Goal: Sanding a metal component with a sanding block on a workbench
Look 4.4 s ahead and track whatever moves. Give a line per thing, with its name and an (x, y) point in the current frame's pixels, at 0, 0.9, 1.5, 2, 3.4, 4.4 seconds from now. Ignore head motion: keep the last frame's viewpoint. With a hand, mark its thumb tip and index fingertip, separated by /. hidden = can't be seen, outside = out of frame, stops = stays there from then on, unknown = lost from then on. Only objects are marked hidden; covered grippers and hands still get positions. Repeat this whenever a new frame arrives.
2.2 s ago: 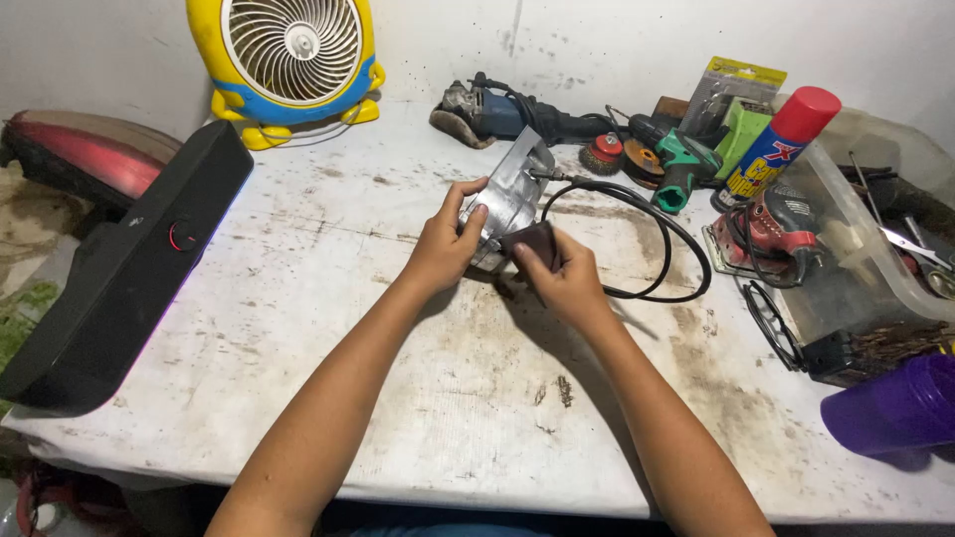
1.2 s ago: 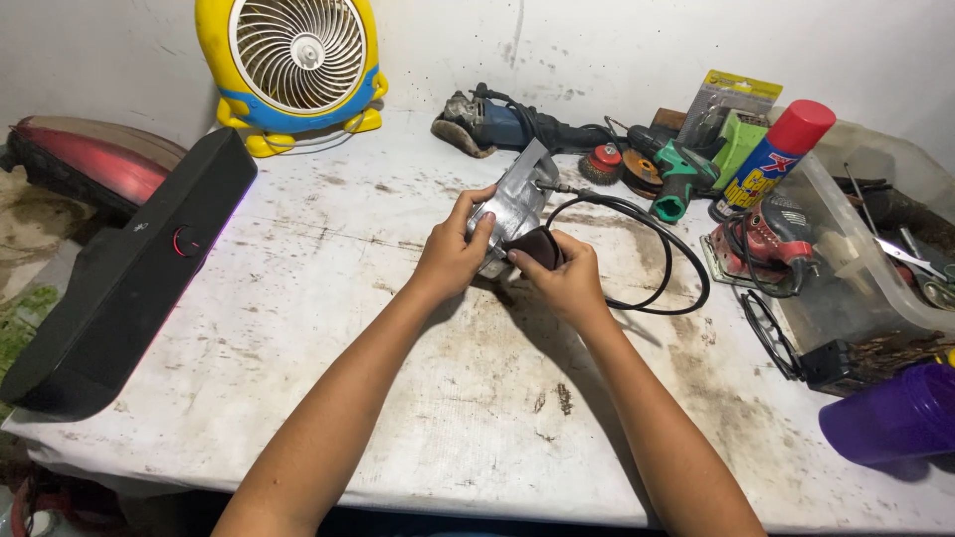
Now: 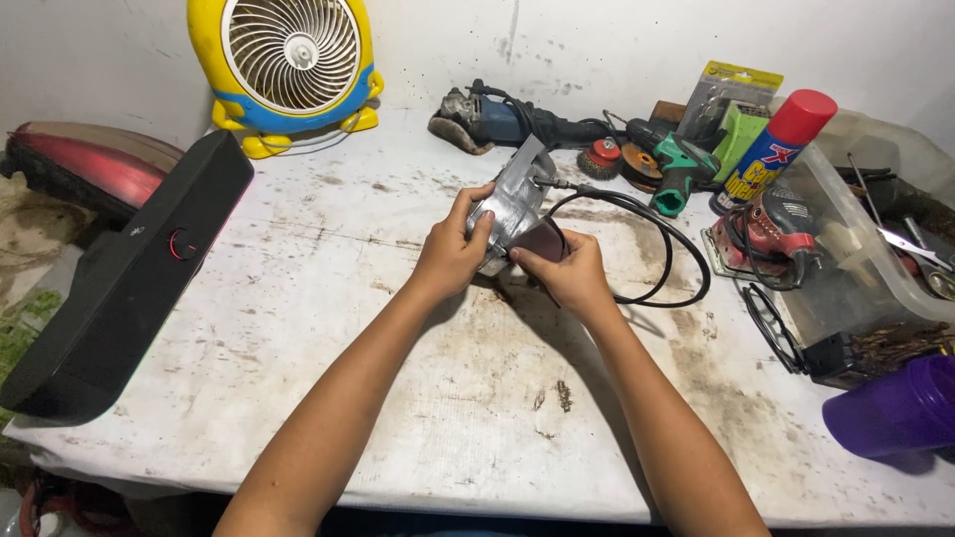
right hand: (506, 253)/(524, 258) (508, 252)/(526, 253) (504, 248)/(525, 249) (515, 246)/(531, 250) (509, 252)/(529, 259) (519, 267)/(526, 256)

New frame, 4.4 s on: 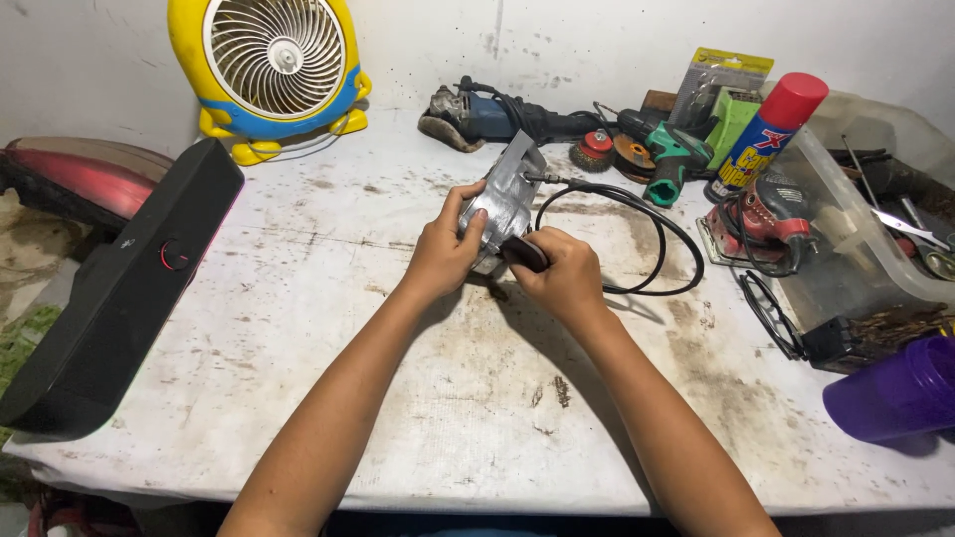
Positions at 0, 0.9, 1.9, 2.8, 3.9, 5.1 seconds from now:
right hand: (514, 264)/(520, 253) (514, 262)/(519, 255) (513, 257)/(512, 251) (508, 261)/(506, 246) (513, 265)/(509, 252) (500, 249)/(519, 256)

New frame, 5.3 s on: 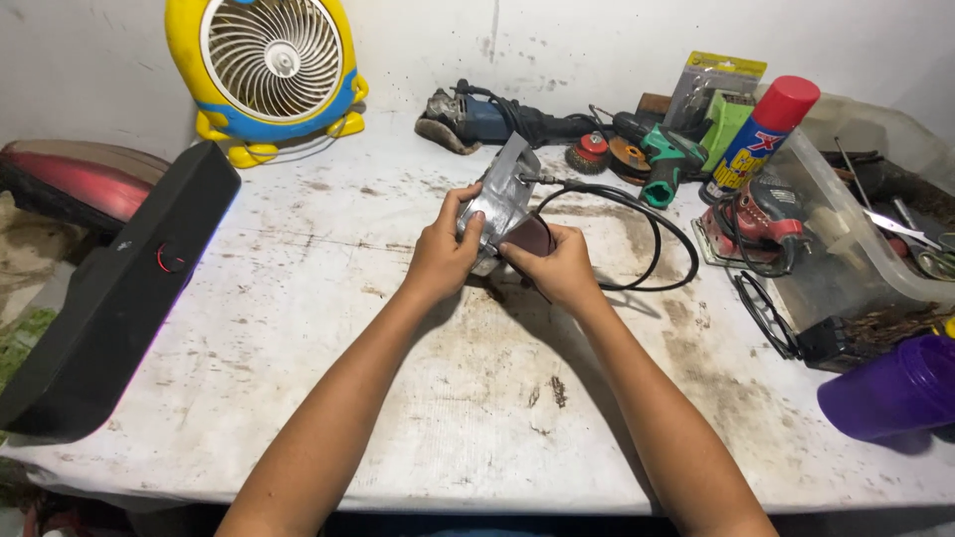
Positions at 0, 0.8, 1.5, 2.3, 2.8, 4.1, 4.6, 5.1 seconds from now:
silver metal housing with black cable: (498, 204) (504, 204) (505, 204) (504, 206) (502, 206) (500, 206) (478, 205) (484, 205)
folded dark brown sandpaper: (528, 239) (539, 235) (537, 237) (534, 239) (533, 237) (563, 243) (536, 256) (525, 262)
left hand: (479, 220)/(481, 192) (488, 219)/(491, 192) (488, 217)/(491, 191) (487, 220)/(491, 191) (487, 221)/(489, 193) (483, 222)/(485, 192) (460, 224)/(463, 184) (448, 214)/(460, 180)
right hand: (500, 248)/(517, 253) (505, 240)/(523, 244) (504, 244)/(522, 246) (499, 246)/(519, 249) (497, 246)/(515, 252) (536, 244)/(552, 251) (512, 262)/(525, 261) (503, 266)/(513, 263)

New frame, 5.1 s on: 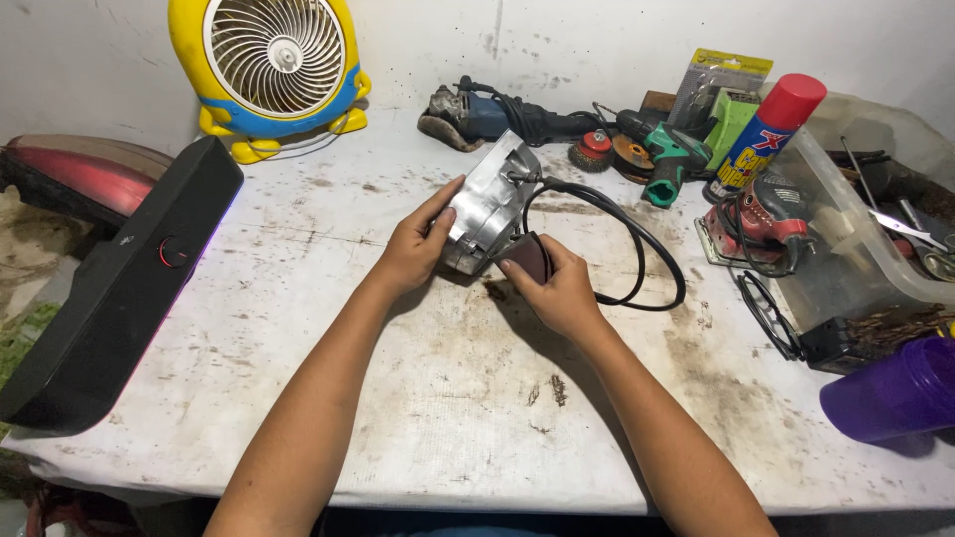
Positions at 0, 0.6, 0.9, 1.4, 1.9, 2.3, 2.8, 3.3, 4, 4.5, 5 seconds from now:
folded dark brown sandpaper: (527, 260) (541, 254) (531, 261) (533, 251) (531, 257) (529, 262) (532, 252) (539, 246) (568, 242) (537, 259) (532, 245)
left hand: (451, 211)/(463, 178) (484, 258)/(480, 195) (487, 243)/(492, 194) (496, 239)/(500, 194) (494, 241)/(500, 195) (495, 238)/(501, 191) (498, 239)/(502, 194) (499, 237)/(504, 191) (499, 238)/(502, 192) stops
right hand: (505, 264)/(515, 261) (510, 261)/(522, 257) (508, 261)/(518, 258) (509, 256)/(523, 260) (520, 265)/(520, 256) (518, 263)/(522, 253) (508, 256)/(516, 253) (505, 252)/(516, 248) (538, 238)/(552, 243) (527, 257)/(526, 248) (501, 248)/(515, 252)

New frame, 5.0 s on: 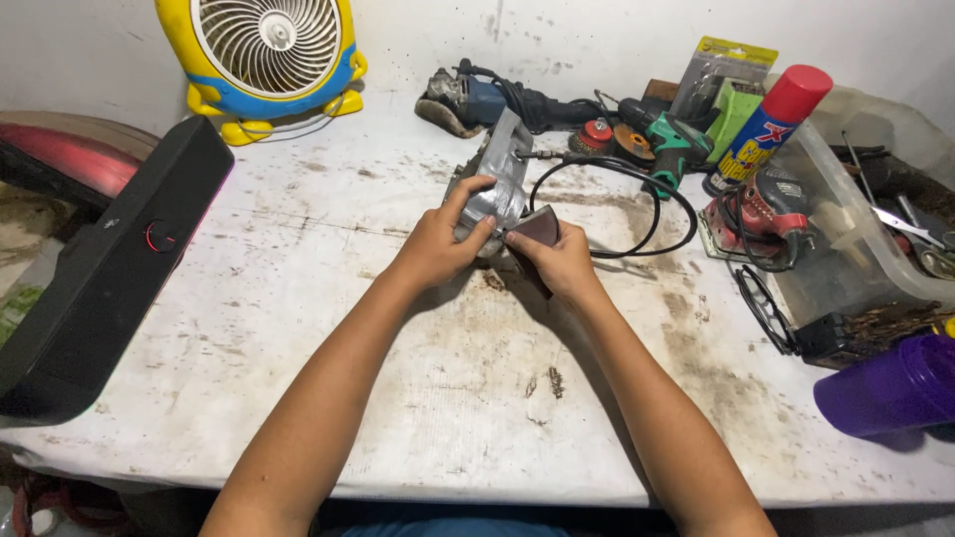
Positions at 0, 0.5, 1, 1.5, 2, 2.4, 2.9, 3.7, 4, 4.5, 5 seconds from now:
silver metal housing with black cable: (494, 183) (492, 179) (490, 192) (487, 201) stops
folded dark brown sandpaper: (533, 234) (535, 231) (510, 255) (531, 250) (524, 247) (510, 259) (508, 256) (526, 251) (511, 257) (505, 259) (512, 257)
right hand: (500, 237)/(515, 241) (499, 236)/(515, 242) (501, 259)/(508, 244) (496, 250)/(511, 259) (503, 249)/(512, 251) (502, 259)/(511, 254) (503, 265)/(511, 253) (484, 251)/(503, 260) (498, 260)/(508, 251) (492, 260)/(507, 251) (508, 262)/(512, 250)

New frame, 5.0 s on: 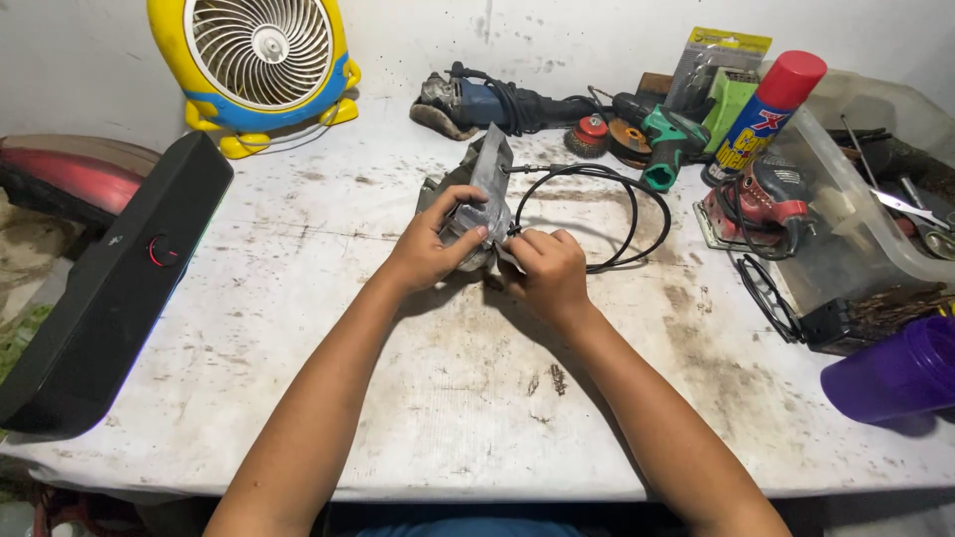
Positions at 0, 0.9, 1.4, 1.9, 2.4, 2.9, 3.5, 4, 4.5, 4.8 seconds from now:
silver metal housing with black cable: (473, 198) (471, 198) (473, 197) (471, 195) (452, 182) (462, 187) (472, 194) (473, 193) (465, 195) (448, 191)
folded dark brown sandpaper: (507, 258) (515, 252) (521, 253) (569, 236) (545, 241) (536, 253) (508, 256) (499, 261) (503, 273) (521, 259)
left hand: (486, 231)/(487, 196) (488, 229)/(489, 194) (487, 229)/(488, 193) (483, 229)/(485, 196) (438, 172)/(423, 133) (456, 179)/(437, 135) (473, 193)/(457, 151) (480, 207)/(465, 168) (475, 215)/(461, 176) (455, 196)/(435, 149)
right hand: (503, 263)/(506, 250) (494, 253)/(510, 253) (482, 247)/(497, 257) (549, 219)/(554, 221) (519, 235)/(528, 230) (521, 236)/(517, 235) (511, 270)/(497, 229) (510, 280)/(495, 236) (487, 289)/(499, 298) (520, 282)/(499, 235)

